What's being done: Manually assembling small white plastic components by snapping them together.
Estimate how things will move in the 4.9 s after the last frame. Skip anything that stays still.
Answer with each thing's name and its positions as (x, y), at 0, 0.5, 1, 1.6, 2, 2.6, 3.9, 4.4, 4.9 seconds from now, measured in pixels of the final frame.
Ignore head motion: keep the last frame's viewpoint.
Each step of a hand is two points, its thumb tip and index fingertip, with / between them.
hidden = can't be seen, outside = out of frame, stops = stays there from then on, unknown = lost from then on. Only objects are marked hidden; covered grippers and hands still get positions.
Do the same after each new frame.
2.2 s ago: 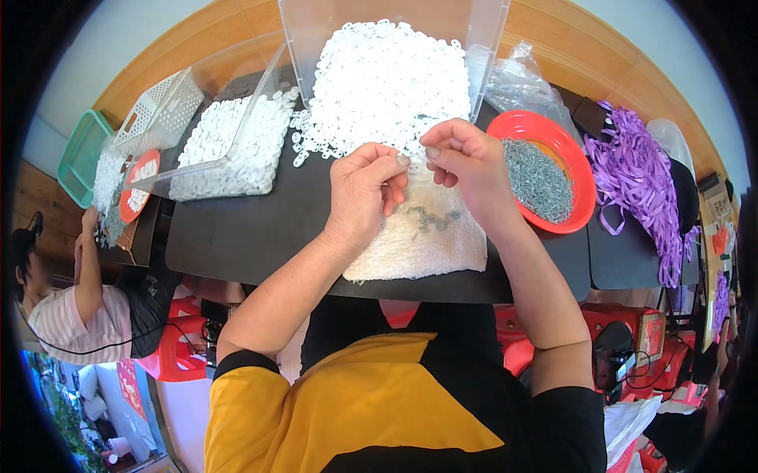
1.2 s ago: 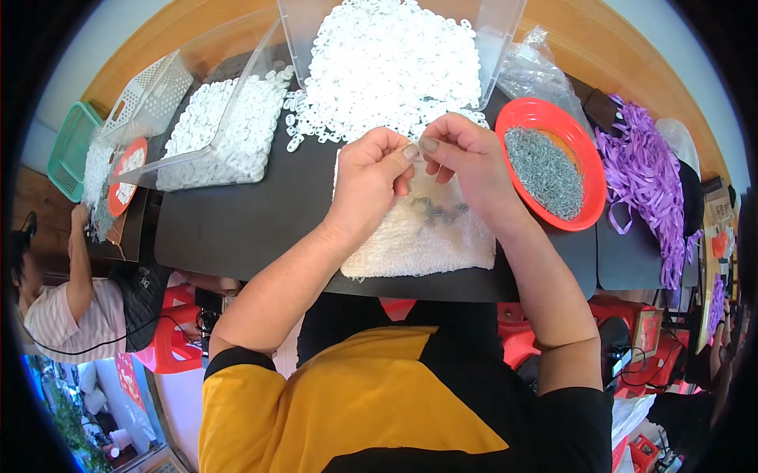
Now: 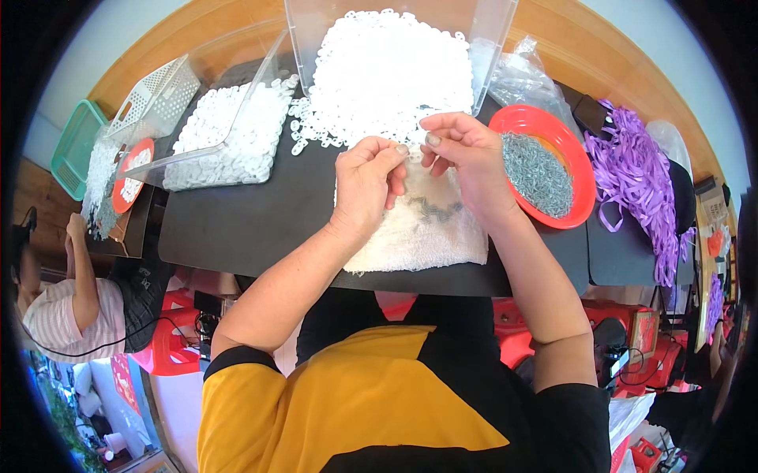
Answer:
small white plastic component: hidden (410, 154) (415, 148) (417, 161) (419, 164) (416, 174) (371, 143) hidden hidden
left hand: (401, 149)/(404, 159) (404, 148)/(406, 156) (415, 158)/(410, 141) (428, 177)/(422, 148) (429, 178)/(421, 153) (431, 186)/(420, 171) (387, 151)/(358, 131) (315, 118)/(307, 102) (399, 176)/(396, 180)
right hand: (430, 137)/(424, 129) (423, 143)/(417, 133) (431, 144)/(423, 123) (431, 153)/(421, 138) (428, 154)/(428, 164) (425, 167)/(429, 176) (429, 143)/(431, 157) (425, 167)/(429, 170) (422, 166)/(419, 162)

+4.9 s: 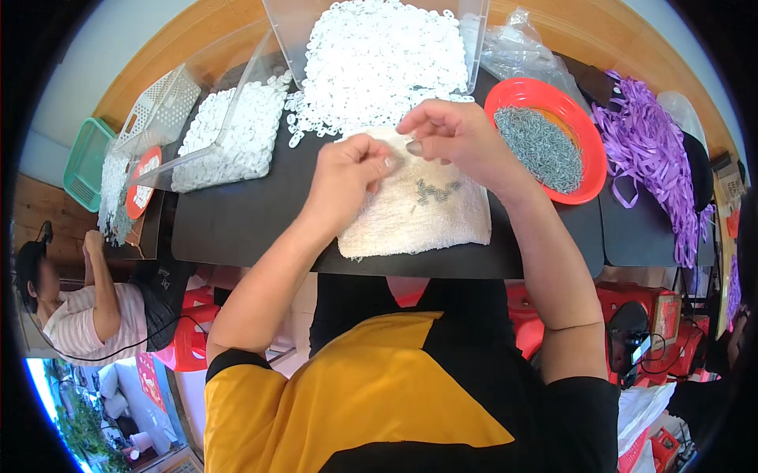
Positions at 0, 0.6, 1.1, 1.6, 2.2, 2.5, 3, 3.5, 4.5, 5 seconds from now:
left hand: (394, 159)/(392, 164) (399, 159)/(397, 164) (400, 140)/(403, 151) (381, 133)/(381, 136) (379, 115)/(375, 116) (377, 113)/(372, 111) (379, 116)/(377, 115) (386, 156)/(382, 151) (394, 152)/(393, 154) (393, 150)/(396, 155)
right hand: (417, 146)/(414, 143) (421, 138)/(417, 136) (416, 141)/(416, 137) (423, 145)/(423, 144) (417, 150)/(415, 148) (416, 154)/(414, 151) (418, 160)/(413, 157) (416, 148)/(409, 142) (408, 146)/(402, 130) (410, 148)/(406, 129)

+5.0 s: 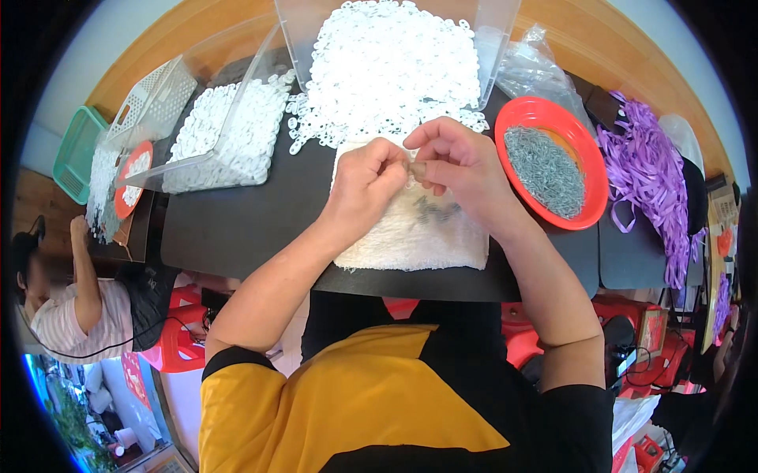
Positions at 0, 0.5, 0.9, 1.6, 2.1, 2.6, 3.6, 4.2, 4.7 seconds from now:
left hand: (401, 166)/(403, 171) (396, 161)/(404, 167) (394, 155)/(403, 162) (400, 165)/(400, 159) (407, 166)/(406, 146) (399, 157)/(399, 157) (393, 154)/(397, 159) (394, 156)/(398, 160) (383, 160)/(386, 159)
right hand: (420, 166)/(416, 146) (426, 166)/(415, 150) (417, 166)/(413, 156) (428, 158)/(426, 150) (421, 157)/(418, 149) (413, 156)/(413, 150) (415, 152)/(415, 148) (412, 159)/(414, 152) (397, 164)/(394, 160)

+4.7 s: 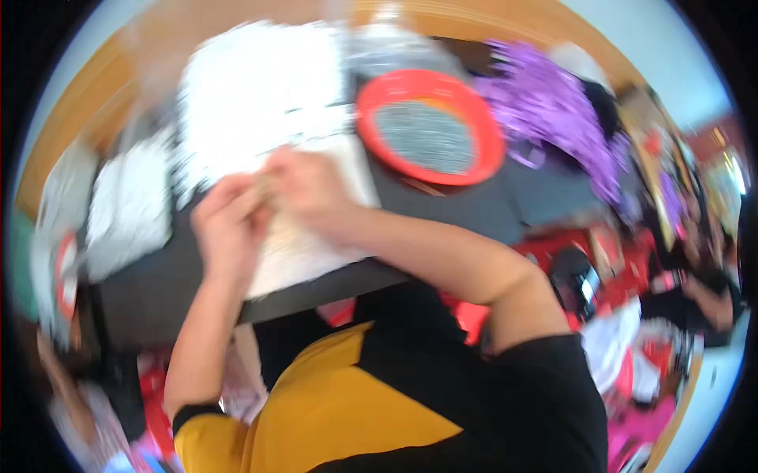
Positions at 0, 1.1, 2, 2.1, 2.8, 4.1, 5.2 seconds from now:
left hand: (261, 183)/(263, 181) (239, 176)/(242, 182) (267, 172)/(269, 179) (268, 172)/(270, 179) (258, 170)/(262, 175) (242, 166)/(244, 172) (232, 175)/(237, 171)
right hand: (274, 182)/(272, 179) (248, 178)/(257, 172) (285, 158)/(285, 158) (285, 161)/(285, 161) (303, 152)/(302, 147) (272, 122)/(273, 115) (304, 169)/(306, 158)

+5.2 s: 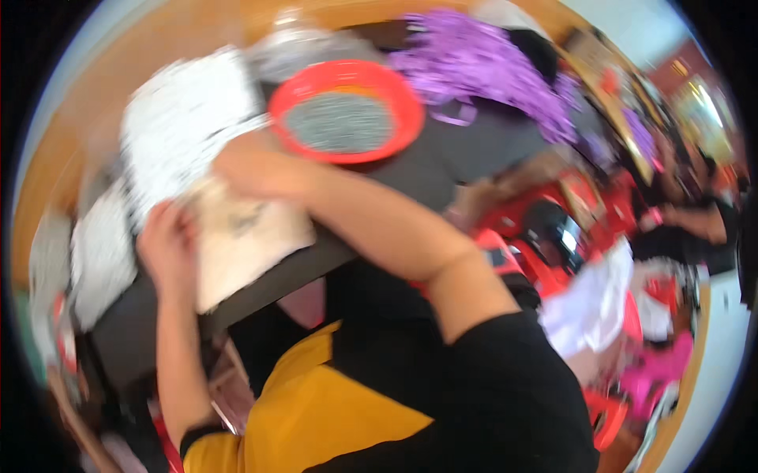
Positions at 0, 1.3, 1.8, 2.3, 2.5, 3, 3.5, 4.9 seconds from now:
small white plastic component: hidden (179, 152) (184, 163) (198, 161) (198, 161) (199, 162) (205, 164) (207, 169)
left hand: (174, 207)/(178, 202) (173, 158)/(183, 152) (181, 166)/(189, 162) (197, 167)/(202, 166) (199, 167)/(203, 167) (200, 166)/(205, 169) (205, 167)/(210, 169) (226, 176)/(207, 152)
right hand: (236, 186)/(237, 175) (195, 198)/(197, 195) (203, 203)/(205, 200) (214, 137)/(217, 139) (211, 139)/(214, 143) (211, 140)/(213, 143) (209, 149)/(213, 152) (209, 153)/(219, 165)

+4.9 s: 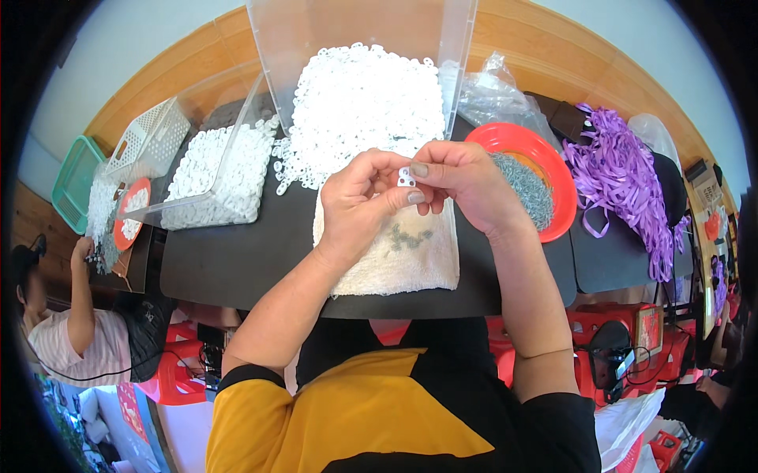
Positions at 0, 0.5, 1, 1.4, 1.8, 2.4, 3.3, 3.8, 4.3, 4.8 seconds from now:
small white plastic component: (405, 177) (399, 185) (400, 181) (403, 185) (395, 184) (402, 158) (390, 164) (394, 162) (391, 154) hidden
left hand: (422, 196)/(413, 162) (416, 201)/(404, 177) (415, 198)/(404, 175) (418, 199)/(402, 173) (412, 198)/(395, 179) (404, 170)/(396, 159) (392, 169)/(394, 177) (393, 166)/(395, 174) (390, 158)/(392, 166) (320, 134)/(327, 140)
right hand: (415, 165)/(416, 180) (409, 174)/(408, 191) (410, 171)/(409, 186) (411, 172)/(416, 187) (406, 175)/(407, 190) (412, 154)/(411, 165) (415, 155)/(416, 162) (412, 161)/(411, 160) (402, 160)/(402, 160) (397, 169)/(396, 166)

